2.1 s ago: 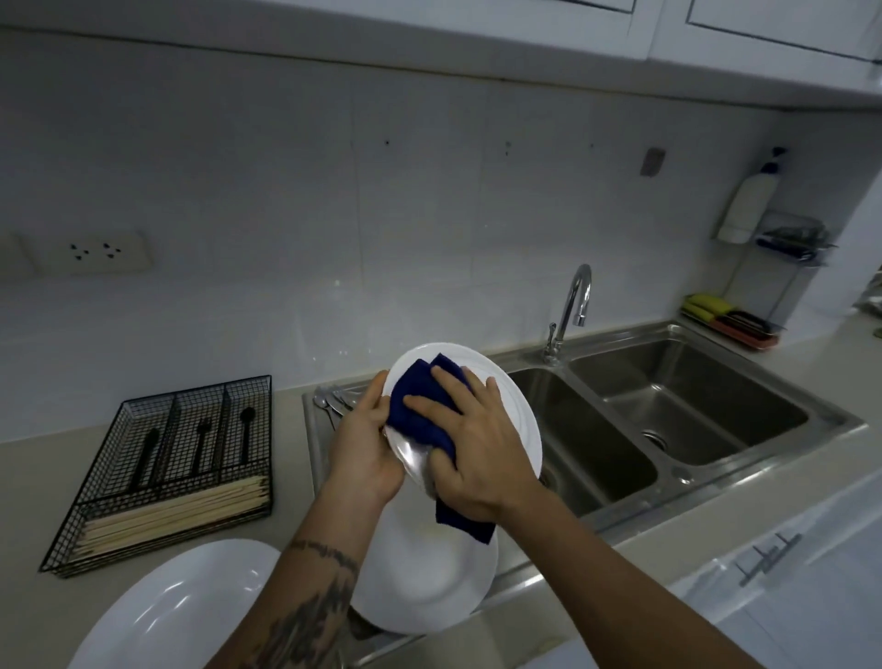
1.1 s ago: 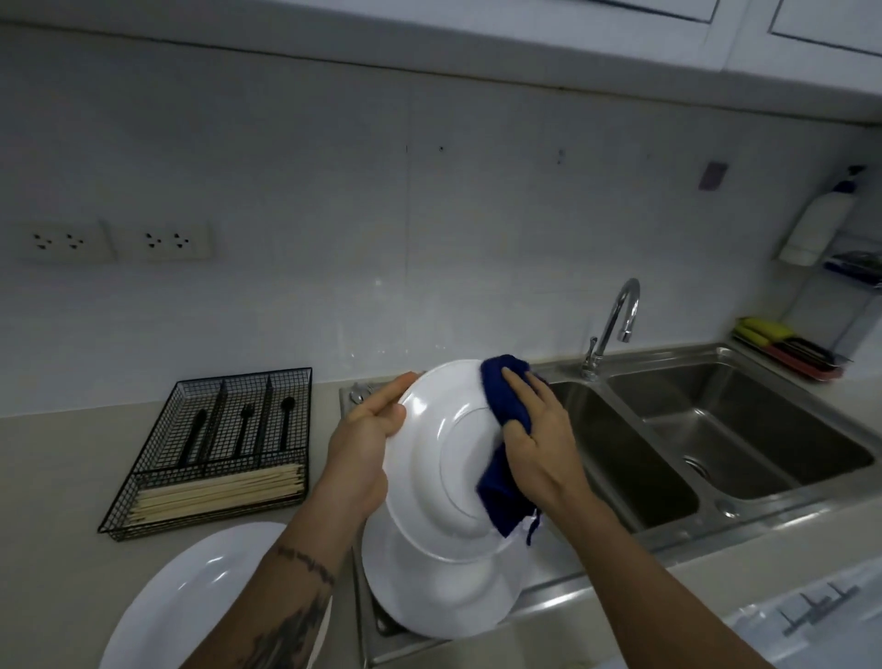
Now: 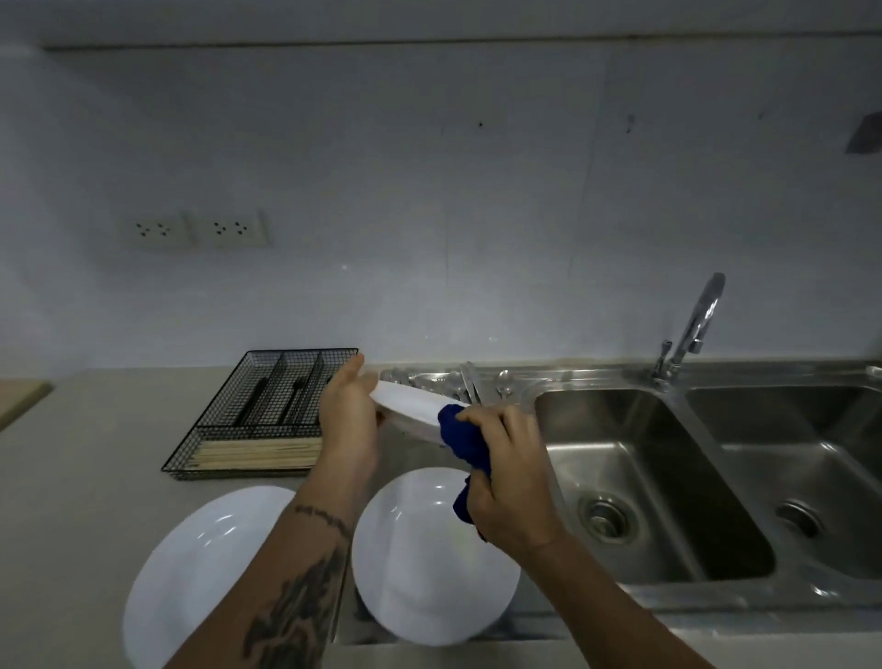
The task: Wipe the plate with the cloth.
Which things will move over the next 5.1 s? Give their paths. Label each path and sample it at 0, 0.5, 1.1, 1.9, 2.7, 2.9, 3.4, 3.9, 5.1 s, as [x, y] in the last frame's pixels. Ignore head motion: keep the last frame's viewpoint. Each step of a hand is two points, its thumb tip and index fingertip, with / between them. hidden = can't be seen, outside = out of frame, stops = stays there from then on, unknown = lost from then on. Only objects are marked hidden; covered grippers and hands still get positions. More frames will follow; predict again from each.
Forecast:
blue cloth: [466, 444] [322, 508] [239, 565] [261, 576] [434, 554] [469, 556] [480, 554] [470, 549] [437, 545]
white plate: [430, 414] [275, 496] [182, 596] [202, 585] [214, 563] stops
white plate: [434, 556] [434, 556] [434, 556] [434, 556] [434, 556] [434, 556] [435, 549] [428, 544] [403, 531]
left hand: [374, 383]/[365, 358] [193, 505]/[200, 454] [92, 602]/[111, 548] [128, 598]/[128, 547] [361, 535]/[362, 501] [377, 535]/[371, 497] [371, 522]/[363, 495] [371, 513]/[368, 481] [359, 500]/[357, 453]
right hand: [481, 469]/[460, 416] [328, 520]/[322, 468] [250, 590]/[242, 543] [271, 598]/[266, 551] [452, 578]/[441, 538] [492, 576]/[480, 540] [499, 574]/[489, 537] [491, 573]/[479, 531] [447, 557]/[445, 525]

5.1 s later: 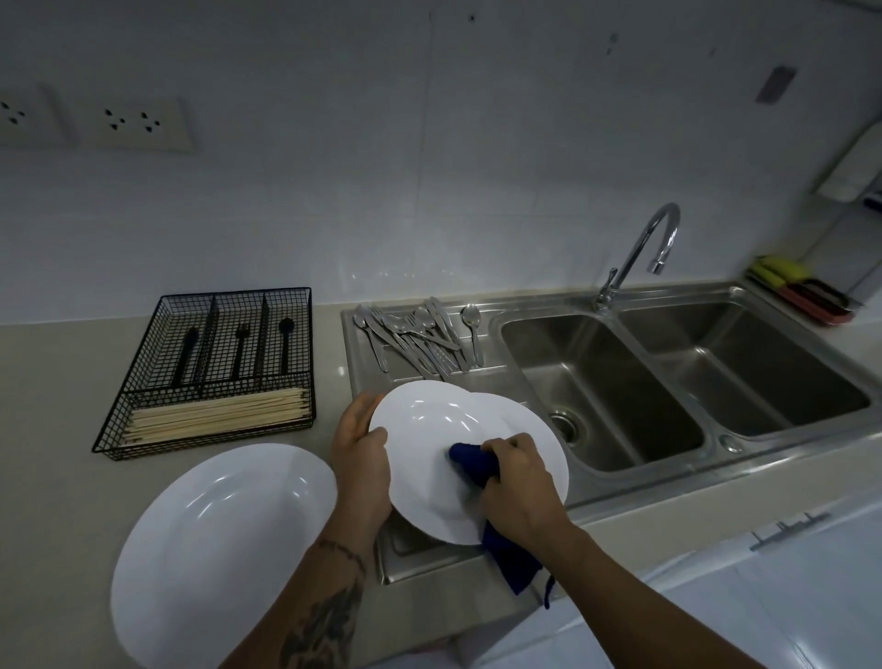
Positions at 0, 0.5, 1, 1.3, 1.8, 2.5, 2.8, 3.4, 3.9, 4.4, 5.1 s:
blue cloth: [477, 469] [427, 430] [465, 405] [449, 373] [451, 342] [518, 363] [531, 358] [454, 381] [466, 401] [502, 401] [499, 386]
white plate: [444, 462] [469, 414] [478, 418] [493, 410] [489, 400] [474, 417] [492, 410] [515, 383] [471, 384] [463, 405] [442, 359]
left hand: [386, 441]/[373, 394] [383, 384]/[385, 347] [398, 377]/[405, 346] [415, 367]/[424, 335] [411, 339]/[411, 302] [411, 318]/[427, 274] [427, 329]/[438, 287] [430, 336]/[431, 309] [391, 332]/[382, 295] [388, 340]/[376, 298] [377, 293]/[378, 283]
right hand: [492, 477]/[479, 450] [424, 470]/[416, 394] [461, 442]/[465, 385] [451, 402]/[455, 344] [438, 399]/[450, 319] [509, 346]/[510, 280] [531, 358]/[543, 296] [448, 376]/[447, 312] [465, 414]/[471, 347] [504, 367]/[520, 319] [499, 368]/[517, 316]

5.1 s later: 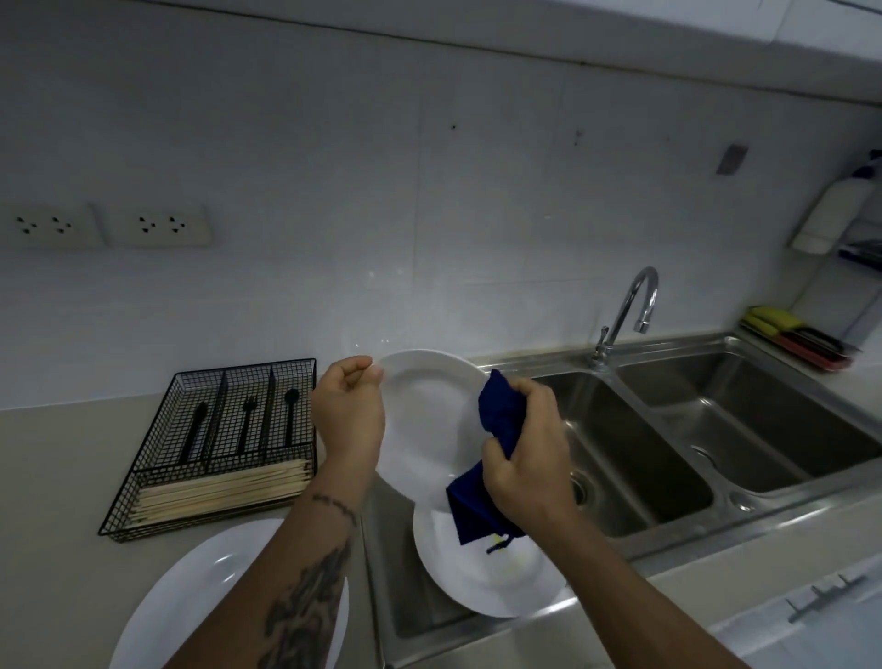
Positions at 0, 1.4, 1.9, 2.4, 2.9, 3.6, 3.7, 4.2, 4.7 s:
blue cloth: [489, 455] [485, 429] [541, 480] [559, 478] [572, 460] [451, 440] [451, 431] [479, 421] [507, 479]
white plate: [434, 430] [472, 468] [473, 495] [499, 513] [508, 497] [500, 430] [497, 428] [457, 450] [447, 436]
left hand: [373, 369]/[374, 359] [433, 410]/[432, 363] [409, 436]/[413, 395] [434, 440]/[443, 395] [457, 427]/[455, 374] [425, 403]/[404, 373] [425, 402]/[403, 371] [403, 403]/[381, 363] [390, 405]/[360, 364]
right hand: [488, 437]/[502, 387] [464, 425]/[475, 353] [524, 457]/[509, 430] [547, 448]/[533, 396] [569, 426]/[558, 403] [456, 494]/[443, 422] [455, 460]/[442, 400] [476, 422]/[467, 365] [511, 455]/[495, 416]

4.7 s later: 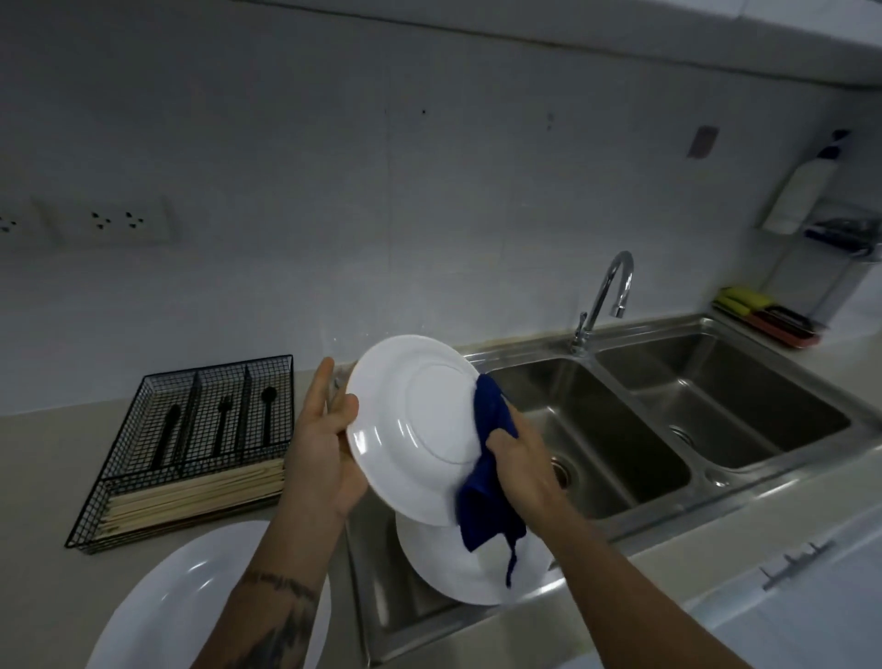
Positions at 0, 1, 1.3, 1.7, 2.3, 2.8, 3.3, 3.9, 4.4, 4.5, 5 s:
blue cloth: [485, 469] [466, 451] [477, 456] [440, 478] [404, 542] [320, 617] [285, 625] [297, 601] [361, 565] [383, 555] [479, 510]
white plate: [423, 429] [416, 467] [415, 445] [394, 416] [404, 530] [265, 632] [229, 650] [216, 642] [214, 631] [218, 630] [197, 627]
left hand: [363, 400]/[332, 359] [382, 422]/[389, 369] [374, 399]/[379, 373] [335, 401]/[312, 364] [330, 514]/[310, 455] [153, 666]/[131, 602] outside/[76, 635] outside/[43, 645] outside/[53, 641] outside/[64, 643] [382, 544]/[372, 504]
right hand: [488, 445]/[472, 406] [464, 413]/[455, 363] [481, 424]/[472, 389] [448, 478]/[433, 443] [398, 508]/[387, 460] [339, 605]/[304, 579] [303, 625]/[291, 575] [316, 636]/[301, 565] [383, 595]/[364, 531] [404, 579]/[386, 519] [504, 526]/[479, 482]

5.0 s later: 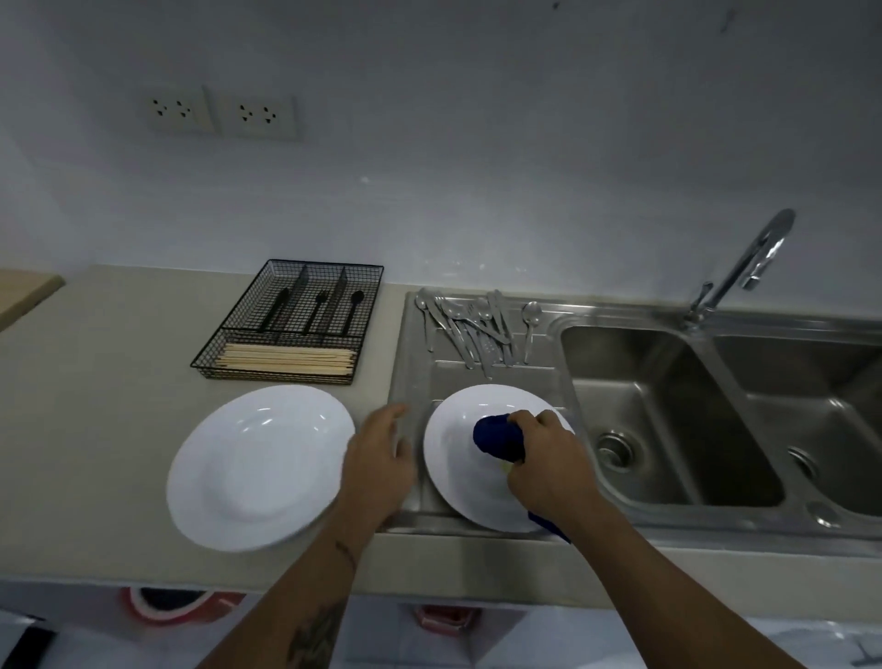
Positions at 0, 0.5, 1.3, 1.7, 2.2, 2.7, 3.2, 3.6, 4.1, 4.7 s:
blue cloth: [500, 441] [517, 472] [484, 423] [504, 374] [533, 342] [475, 363] [528, 367] [533, 368] [485, 408] [535, 358]
white plate with yellow smear: [496, 457] [511, 454] [520, 442] [493, 374] [510, 385] [509, 366] [488, 374] [499, 401] [518, 355] [511, 365]
left hand: [404, 440]/[404, 404] [449, 469]/[442, 417] [460, 411]/[462, 364] [436, 352]/[436, 307] [455, 352]/[453, 305] [450, 331]/[443, 296] [430, 331]/[430, 288] [462, 324]/[476, 280] [462, 306]/[461, 282] [464, 305]/[465, 278]
right hand: [521, 463]/[510, 417] [537, 496]/[528, 448] [489, 431]/[472, 406] [505, 405]/[494, 374] [523, 352]/[542, 304] [467, 389]/[468, 338] [512, 333]/[532, 276] [514, 336]/[518, 272] [475, 374]/[499, 328] [537, 329]/[559, 284]

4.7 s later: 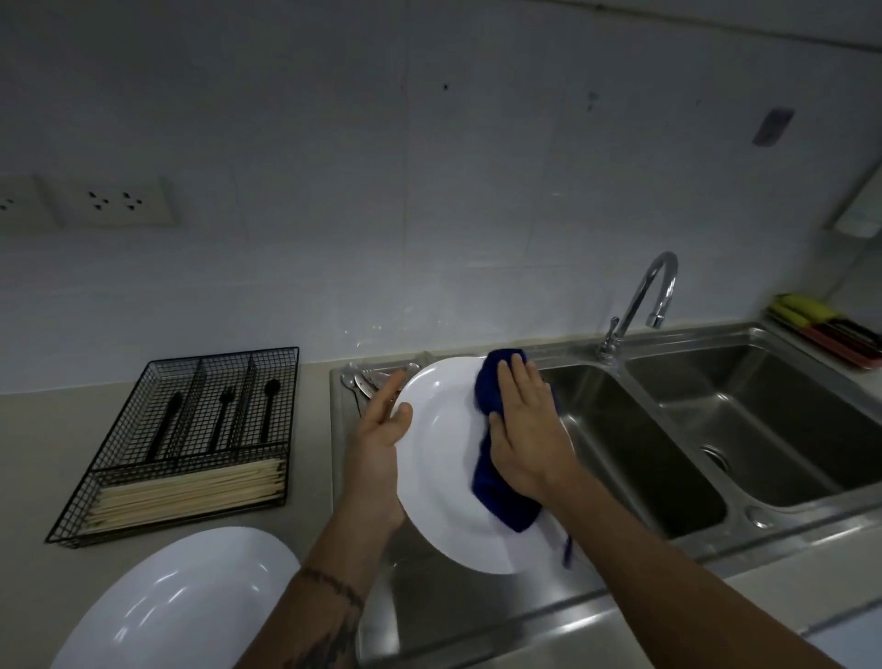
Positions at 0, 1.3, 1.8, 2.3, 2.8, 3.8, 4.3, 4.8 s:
blue cloth: [496, 441] [512, 484] [510, 482] [503, 472] [497, 464] [503, 441] [512, 451] [533, 462]
white plate with yellow smear: [480, 463] [501, 469] [497, 466] [482, 498] [458, 425] [481, 480] [466, 459] [461, 439]
left hand: [414, 403]/[409, 370] [420, 415]/[411, 372] [414, 419]/[409, 377] [420, 418]/[428, 374] [409, 372]/[402, 358] [438, 421]/[443, 378] [422, 406]/[418, 356] [406, 405]/[395, 347]
right hand: [492, 409]/[504, 357] [500, 463]/[520, 400] [500, 450]/[502, 398] [501, 427]/[513, 369] [518, 444]/[520, 402] [485, 427]/[503, 372] [511, 416]/[511, 363] [527, 415]/[522, 390]

